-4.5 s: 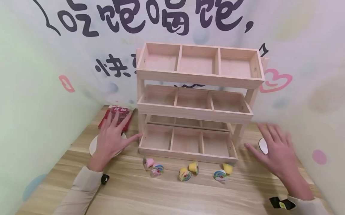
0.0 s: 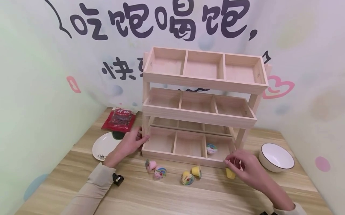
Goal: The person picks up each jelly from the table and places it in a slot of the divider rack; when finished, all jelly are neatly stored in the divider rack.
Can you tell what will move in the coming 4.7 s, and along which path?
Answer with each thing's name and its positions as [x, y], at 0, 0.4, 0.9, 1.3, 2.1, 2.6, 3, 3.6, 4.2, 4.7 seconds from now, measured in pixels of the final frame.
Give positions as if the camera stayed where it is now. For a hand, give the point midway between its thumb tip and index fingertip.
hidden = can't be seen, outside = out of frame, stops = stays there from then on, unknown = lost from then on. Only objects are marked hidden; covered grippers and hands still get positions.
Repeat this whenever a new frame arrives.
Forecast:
yellow jelly cup: [230, 173] [230, 173] [228, 175] [227, 175] [227, 154] [224, 150] stops
right hand: [225, 163] [228, 171] [227, 180] [224, 180] [223, 154] [218, 150] [219, 150] [218, 150] [217, 149] [200, 170]

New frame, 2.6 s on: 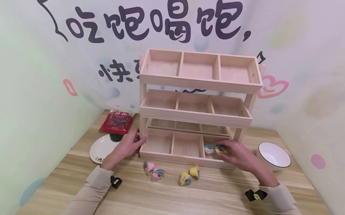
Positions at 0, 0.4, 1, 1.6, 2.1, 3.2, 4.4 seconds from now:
yellow jelly cup: [194, 172] [194, 172] [194, 172] [194, 172] [194, 172] [195, 173] [194, 147]
right hand: [216, 150] [216, 150] [215, 150] [214, 149] [197, 170] [194, 174] [191, 148]

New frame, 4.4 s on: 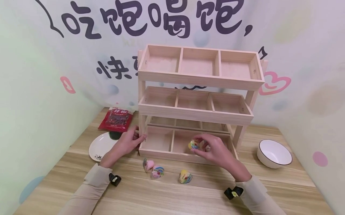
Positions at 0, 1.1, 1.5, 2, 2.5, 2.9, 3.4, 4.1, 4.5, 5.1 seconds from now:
right hand: [191, 146] [191, 146] [193, 147] [194, 147] [190, 148] [182, 173] [180, 175] [181, 170] [177, 178] [180, 173]

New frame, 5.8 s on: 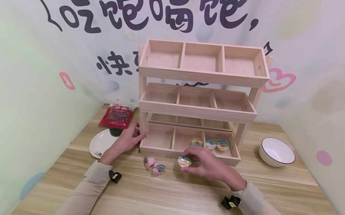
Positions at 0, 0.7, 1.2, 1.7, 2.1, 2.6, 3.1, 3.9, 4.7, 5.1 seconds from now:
yellow jelly cup: [184, 161] [186, 142] stops
right hand: [180, 164] [182, 144] [180, 143] [181, 144] [182, 142] [183, 142] [182, 139] [161, 163] [160, 167] [164, 165]

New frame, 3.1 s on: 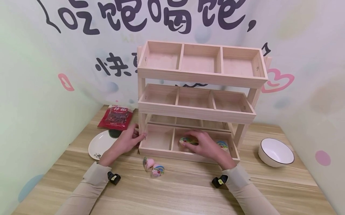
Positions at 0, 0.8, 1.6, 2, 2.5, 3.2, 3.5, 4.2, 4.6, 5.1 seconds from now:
pink jelly cup: [157, 171] [157, 171] [159, 172] [163, 169] [162, 169] [163, 166] [162, 167] [163, 151] [166, 140] [166, 139]
right hand: [182, 140] [160, 164] [159, 168] [164, 166] [159, 168] [160, 168] [159, 168] [161, 152] [163, 141] [162, 139]

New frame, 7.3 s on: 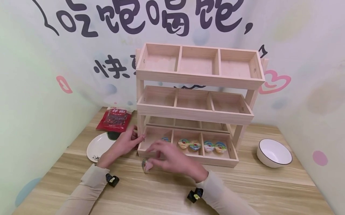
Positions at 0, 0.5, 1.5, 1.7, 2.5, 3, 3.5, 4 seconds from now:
pink jelly cup: [147, 165] [148, 167] [149, 171] [152, 172] [150, 177] [151, 173] [151, 170] [154, 147]
right hand: [147, 156] [144, 167] [145, 167] [147, 167] [146, 179] [146, 173] [146, 172] [148, 149]

